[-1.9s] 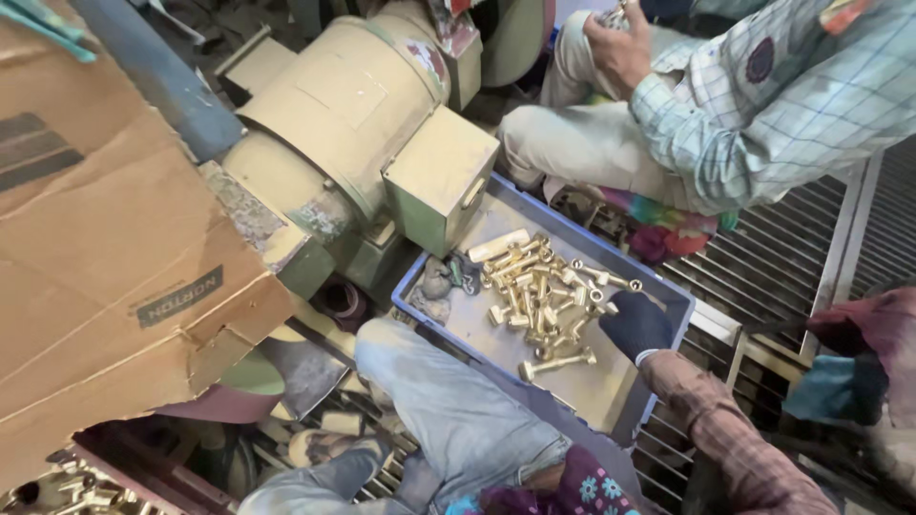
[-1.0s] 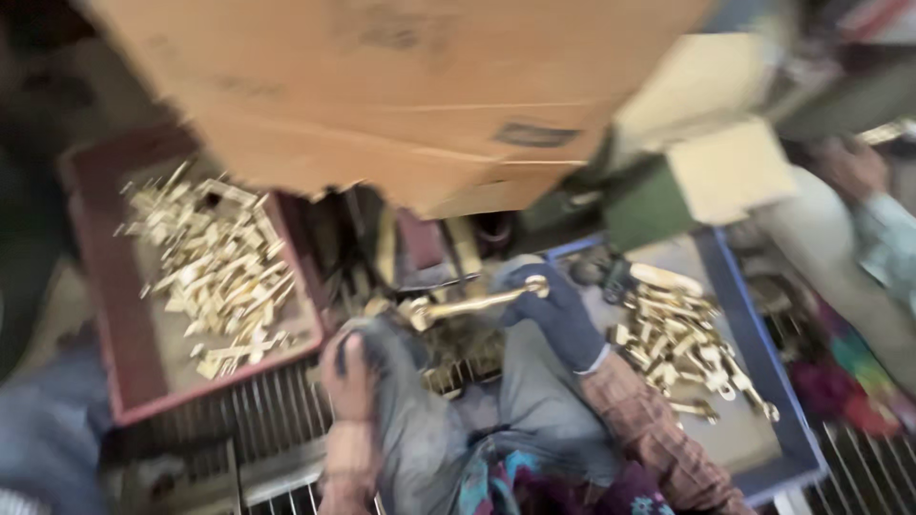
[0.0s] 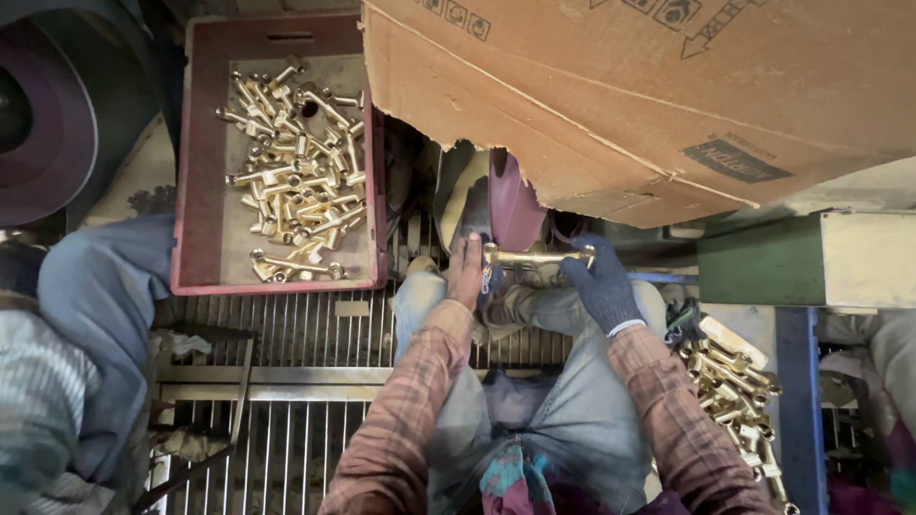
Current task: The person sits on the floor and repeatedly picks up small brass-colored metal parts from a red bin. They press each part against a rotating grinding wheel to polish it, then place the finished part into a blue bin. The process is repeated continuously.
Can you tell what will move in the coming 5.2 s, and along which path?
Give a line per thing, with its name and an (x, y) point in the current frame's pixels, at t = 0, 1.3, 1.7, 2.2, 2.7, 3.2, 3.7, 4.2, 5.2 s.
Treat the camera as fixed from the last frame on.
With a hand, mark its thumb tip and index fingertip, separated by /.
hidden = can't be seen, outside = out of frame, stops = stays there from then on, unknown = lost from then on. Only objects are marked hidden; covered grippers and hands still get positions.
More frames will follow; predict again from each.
brass pipe fitting: (538, 257) (525, 261) (547, 267) (535, 253) (531, 257) (517, 282) (492, 255) (481, 251) (477, 249)
left hand: (472, 237)/(472, 238) (478, 254)/(492, 263) (475, 254)/(481, 250) (472, 235)/(480, 238) (477, 237)/(491, 253) (449, 265)/(455, 258) (426, 235)/(432, 234) (424, 232)/(430, 233) (425, 234)/(427, 248)
right hand: (567, 262)/(579, 240) (558, 246)/(552, 257) (582, 268)/(587, 250) (564, 253)/(571, 242) (558, 238)/(558, 249) (569, 295)/(562, 271) (542, 266)/(545, 239) (529, 257)/(531, 239) (534, 245)/(521, 251)

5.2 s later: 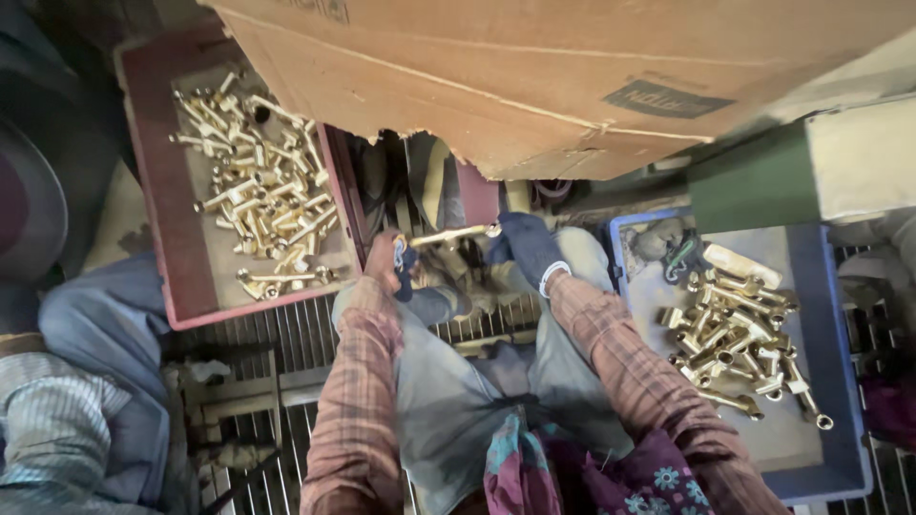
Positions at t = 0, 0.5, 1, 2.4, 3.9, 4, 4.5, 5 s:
brass pipe fitting: (449, 235) (458, 248) (452, 238) (454, 243) (499, 230) (499, 226) (493, 225) (512, 248)
left hand: (397, 230)/(403, 244) (409, 255)/(397, 244) (404, 231)/(405, 231) (411, 240)/(412, 238) (435, 224)/(438, 221) (438, 223)/(442, 221) (446, 228)/(459, 233) (439, 249)/(449, 249)
right hand: (501, 218)/(491, 228) (519, 248)/(506, 221) (503, 227)/(493, 225) (504, 228)/(499, 239) (524, 217)/(524, 208) (523, 212)/(522, 210) (527, 208)/(524, 216) (546, 241)/(545, 223)

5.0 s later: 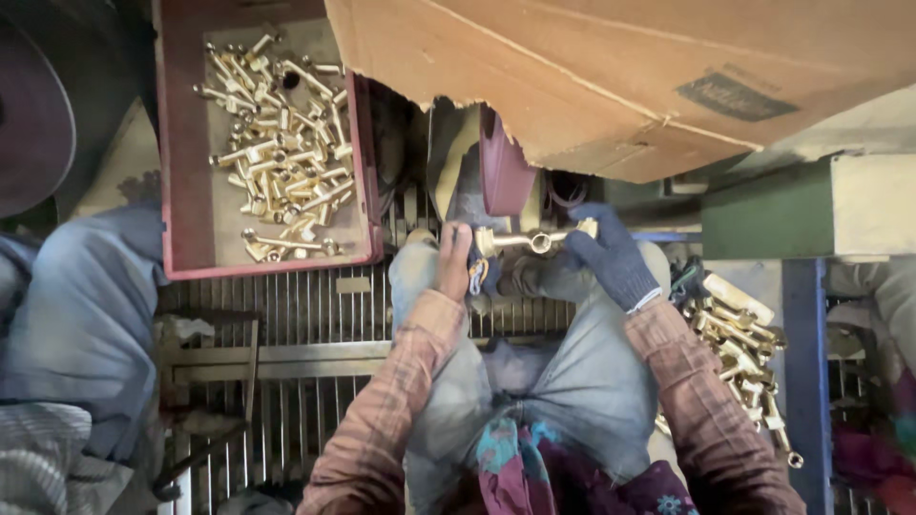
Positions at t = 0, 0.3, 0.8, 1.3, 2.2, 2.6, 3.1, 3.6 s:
brass pipe fitting: (537, 240) (535, 224) (527, 220) (517, 260) (480, 226) (478, 224) (479, 216) (475, 212)
left hand: (463, 228)/(471, 231) (467, 207)/(472, 210) (469, 211)/(484, 226) (457, 254)/(453, 241) (425, 201)/(431, 208) (423, 204)/(429, 208) (427, 207)/(430, 207) (423, 203)/(426, 215)
right hand: (574, 237)/(576, 220) (568, 224)/(575, 204) (562, 208)/(556, 218) (574, 265)/(563, 243) (529, 229)/(529, 212) (530, 224)/(532, 207) (532, 208)/(522, 204) (536, 205)/(524, 215)

